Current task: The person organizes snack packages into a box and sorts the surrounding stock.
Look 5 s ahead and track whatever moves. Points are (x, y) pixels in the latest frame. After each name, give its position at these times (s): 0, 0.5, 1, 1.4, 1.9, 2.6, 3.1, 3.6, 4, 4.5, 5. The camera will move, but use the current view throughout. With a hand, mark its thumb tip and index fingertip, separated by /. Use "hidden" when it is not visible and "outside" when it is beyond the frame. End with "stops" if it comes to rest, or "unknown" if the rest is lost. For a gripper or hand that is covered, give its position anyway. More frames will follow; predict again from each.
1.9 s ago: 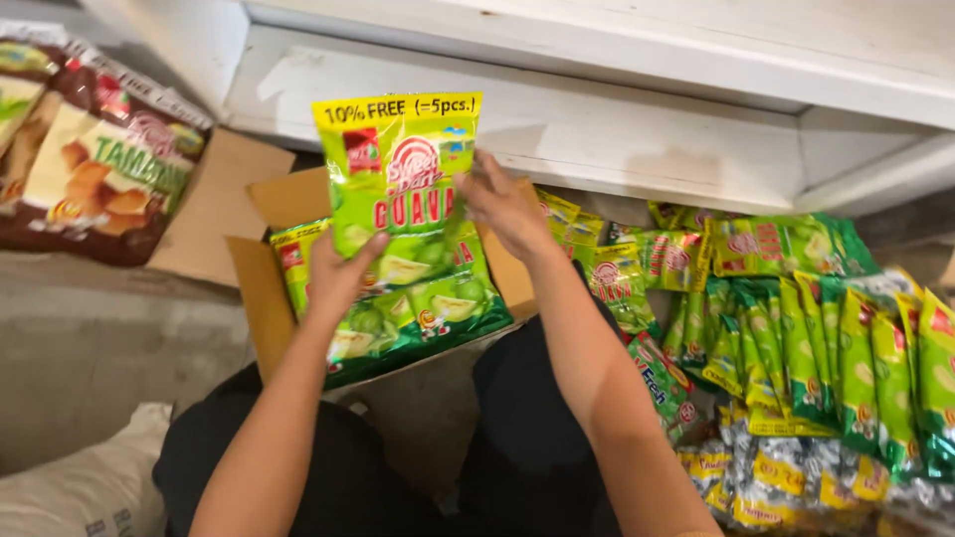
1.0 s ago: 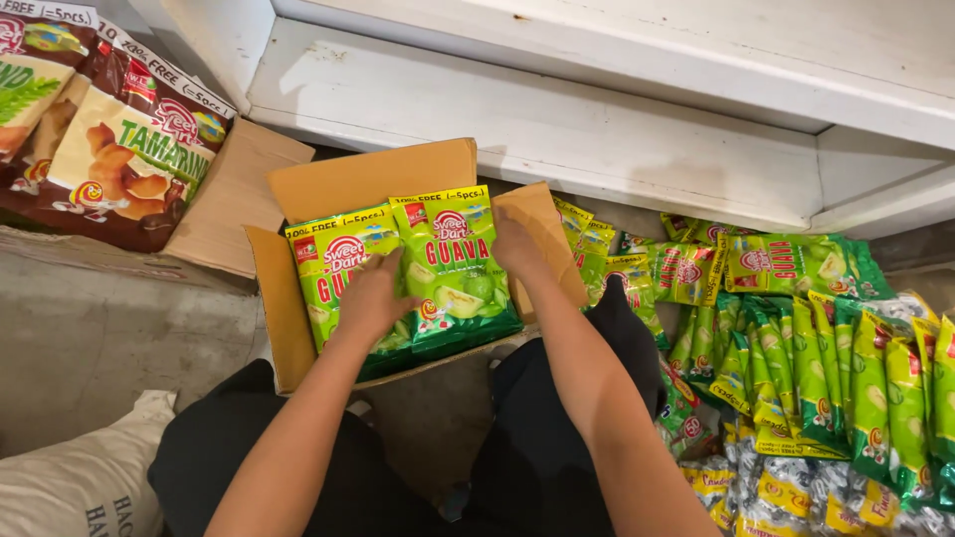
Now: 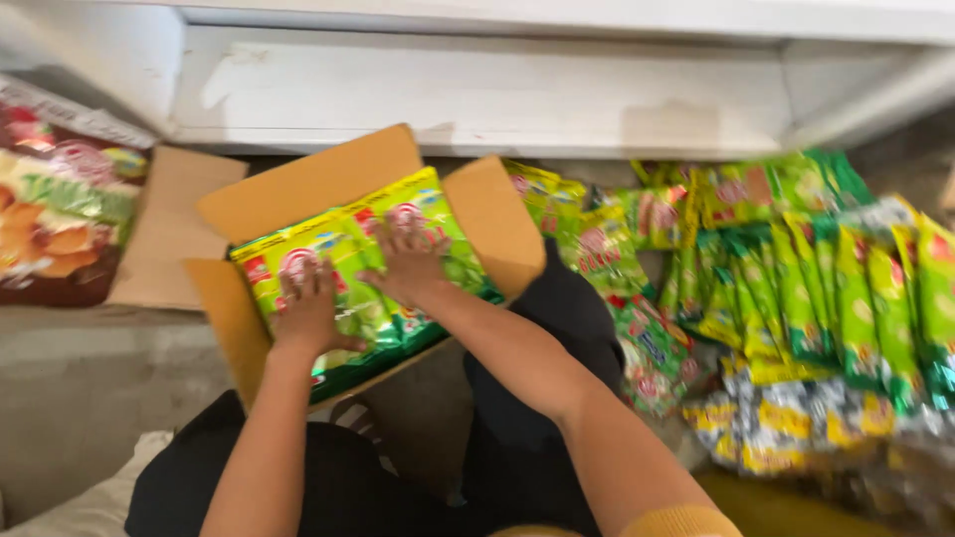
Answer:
green guava candy bag: hidden hidden hidden (568, 235) (665, 185) (312, 284) (301, 291) (282, 300) stops
green guava candy bag: (604, 249) (604, 249) (604, 249) (604, 249) (604, 249) (604, 249) (604, 249) (604, 249) (604, 249) (604, 249) (579, 260)
left hand: (365, 353)/(323, 259) (412, 320)/(394, 259) (419, 326)/(401, 263) (422, 326)/(404, 266) (410, 288)/(402, 255) (283, 270)/(208, 226) (333, 352)/(288, 255) (338, 362)/(318, 261) (346, 353)/(315, 253) (379, 303)/(361, 246) (370, 299)/(365, 258)
right hand: (357, 273)/(375, 218) (530, 238)/(513, 208) (558, 282)/(549, 285) (577, 273)/(579, 279) (727, 249)/(745, 258) (410, 275)/(418, 278) (386, 320)/(375, 256) (373, 349)/(340, 280) (499, 244)/(492, 195) (603, 290)/(601, 283) (603, 279)/(624, 269)

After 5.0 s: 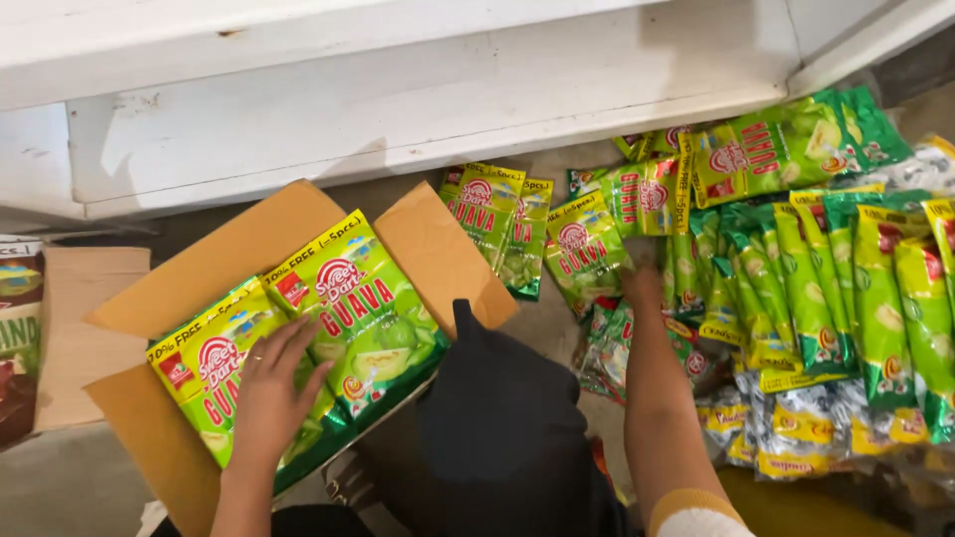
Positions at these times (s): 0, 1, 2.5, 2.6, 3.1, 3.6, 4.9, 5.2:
green guava candy bag: (586, 254) (432, 306) (336, 324) stops
green guava candy bag: (480, 209) (480, 209) (480, 209) (480, 209) (480, 209) (480, 209) (526, 255) (599, 261)
left hand: (329, 365)/(315, 321) (326, 360)/(310, 317) (374, 370)/(306, 296) (378, 364)/(307, 294) (382, 371)/(309, 294) (380, 379)/(309, 303) (368, 363)/(304, 299) (340, 351)/(299, 303)
right hand: (619, 267)/(643, 252) (567, 269)/(571, 258) (374, 278)/(391, 223) (367, 275)/(381, 223) (358, 298)/(355, 236) (571, 242)/(559, 243) (562, 275)/(572, 267) (650, 249)/(677, 258)

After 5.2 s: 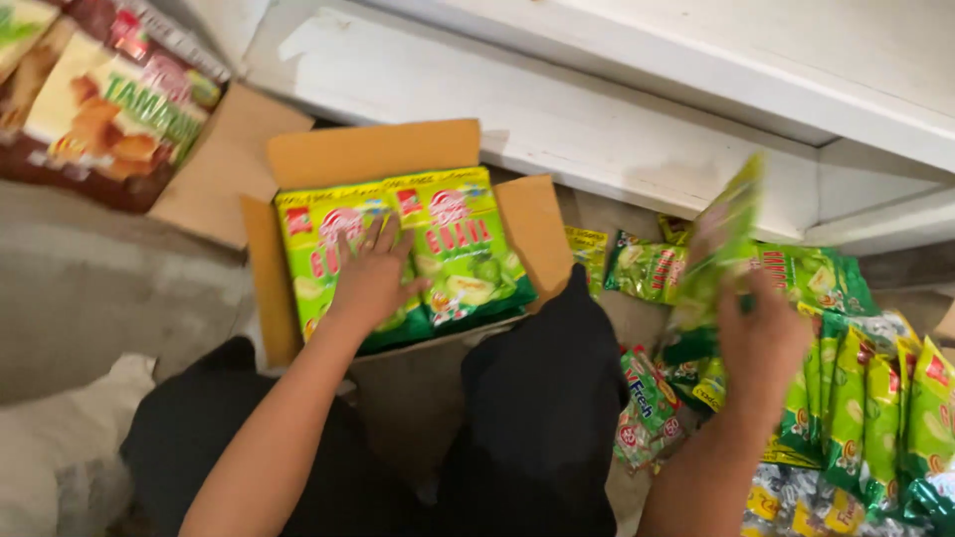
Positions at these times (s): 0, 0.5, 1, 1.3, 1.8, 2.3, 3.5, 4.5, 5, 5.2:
green guava candy bag: (713, 261) (389, 219) (359, 247) (360, 249) (353, 259) stops
green guava candy bag: (588, 257) (588, 257) (588, 257) (588, 257) (588, 257) (588, 257) (708, 183) (471, 241) (467, 232) (463, 237)
left hand: (426, 284)/(408, 231) (332, 188)/(317, 160) (330, 226)/(281, 172) (351, 296)/(327, 196) (405, 313)/(375, 215) (459, 306)/(448, 235) (467, 284)/(447, 233) (428, 267)/(417, 217) (412, 319)/(386, 219) (420, 320)/(394, 222)
right hand: (724, 280)/(741, 294) (474, 221)/(484, 222) (417, 280)/(434, 290) (410, 287)/(421, 232) (434, 270)/(450, 232) (633, 260)/(626, 246) (718, 230)/(729, 224) (516, 250)/(518, 232) (478, 233)/(509, 207) (457, 255)/(490, 197)

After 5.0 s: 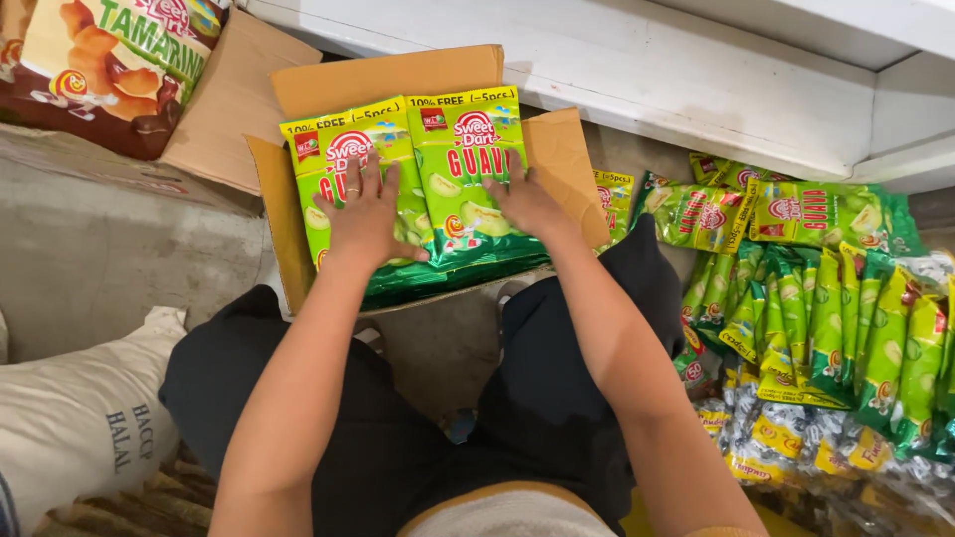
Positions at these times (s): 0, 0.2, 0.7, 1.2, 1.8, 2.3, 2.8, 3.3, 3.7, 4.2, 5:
green guava candy bag: (613, 203) (613, 203) (613, 203) (613, 203) (590, 215) (646, 242) (593, 113) (348, 207) (345, 208) (335, 210) (335, 210)
left hand: (420, 266)/(390, 163) (428, 266)/(399, 165) (461, 266)/(442, 174) (466, 270)/(450, 186) (476, 263)/(460, 187) (463, 274)/(446, 204) (413, 214)/(409, 160) (317, 204)/(258, 141) (328, 237)/(284, 153) (357, 295)/(346, 187) (453, 250)/(455, 200)
right hand: (487, 177)/(519, 150) (465, 200)/(498, 137) (486, 234)/(479, 167) (621, 262)/(616, 256) (573, 268)/(605, 266) (638, 270)/(647, 261) (645, 228)/(683, 186) (429, 235)/(436, 230) (423, 261)/(442, 244) (411, 272)/(397, 215) (711, 330)/(712, 322)

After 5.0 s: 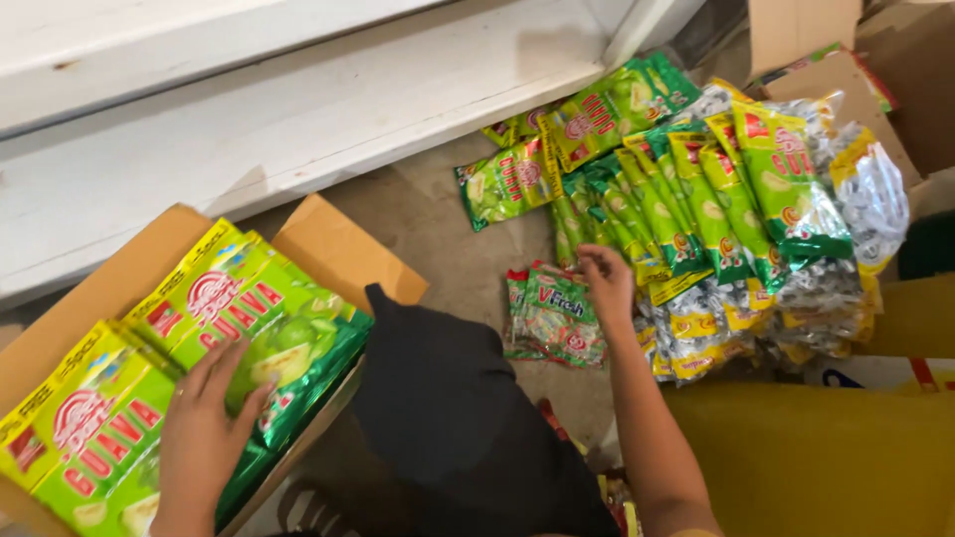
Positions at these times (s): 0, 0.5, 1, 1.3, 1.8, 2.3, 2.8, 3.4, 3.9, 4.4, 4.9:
green guava candy bag: (788, 179) (786, 162) (766, 186) (427, 250) (164, 359) (276, 310) (257, 302) (250, 319) stops
green guava candy bag: (742, 186) (742, 186) (742, 186) (742, 186) (742, 186) (742, 186) (742, 186) (742, 186) (768, 178) (780, 164) (459, 181)
left hand: (270, 384)/(239, 339) (276, 380)/(249, 338) (287, 376)/(265, 332) (333, 412)/(362, 368) (148, 374)/(145, 336) (220, 358)/(103, 325) (273, 355)/(215, 314) (276, 379)/(210, 325) (285, 380)/(254, 336) (286, 378)/(264, 342) (263, 398)/(284, 347)
right hand: (585, 260)/(582, 251) (806, 220)/(791, 218) (798, 208)/(795, 195) (498, 303)/(492, 258) (335, 275)/(312, 236) (327, 254)/(313, 230) (269, 301)/(266, 250) (288, 283)/(272, 236) (786, 247)/(813, 233) (836, 202)/(830, 208) (589, 185)/(596, 194)

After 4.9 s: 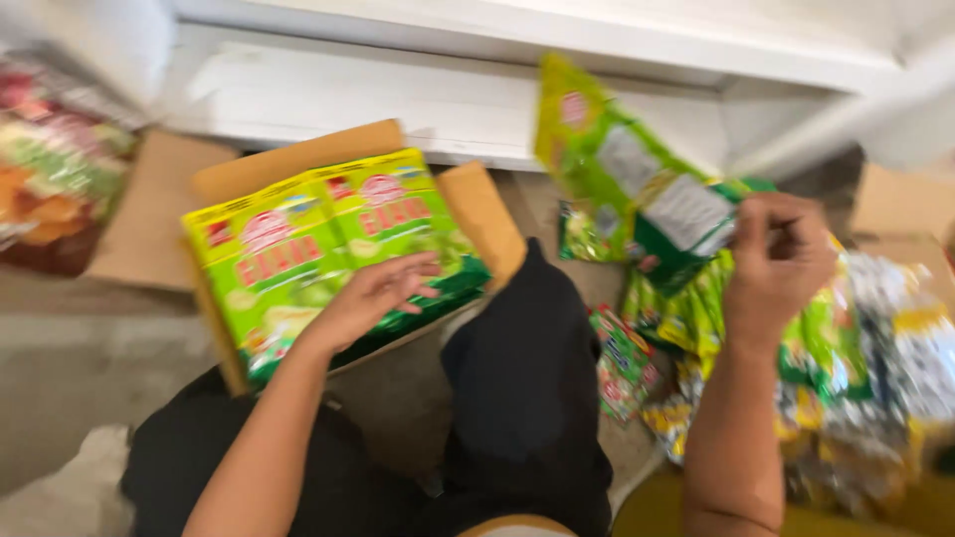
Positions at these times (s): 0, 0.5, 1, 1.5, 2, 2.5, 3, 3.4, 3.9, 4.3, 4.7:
green guava candy bag: (634, 179) (347, 246) (292, 235) (299, 255) (294, 264) (276, 272) stops
green guava candy bag: (826, 321) (826, 321) (826, 321) (826, 321) (826, 321) (826, 321) (826, 321) (837, 316) (886, 289) (509, 236) (344, 210)
left hand: (414, 280)/(431, 256) (335, 243)/(346, 227) (273, 242)/(235, 209) (256, 261)/(187, 207) (244, 278)/(211, 225) (320, 365)/(296, 249) (307, 318)/(262, 229) (303, 331)/(261, 246) (378, 267)/(353, 214) (428, 306)/(454, 266) (350, 226)/(335, 196)
right hand: (749, 204)/(753, 212) (349, 367)/(346, 355) (383, 281)/(378, 224) (367, 317)/(349, 273) (365, 328)/(340, 292) (355, 335)/(333, 277) (669, 296)/(693, 274) (844, 388)/(834, 388) (892, 301)/(891, 286) (550, 301)/(556, 264) (522, 221)/(510, 212)

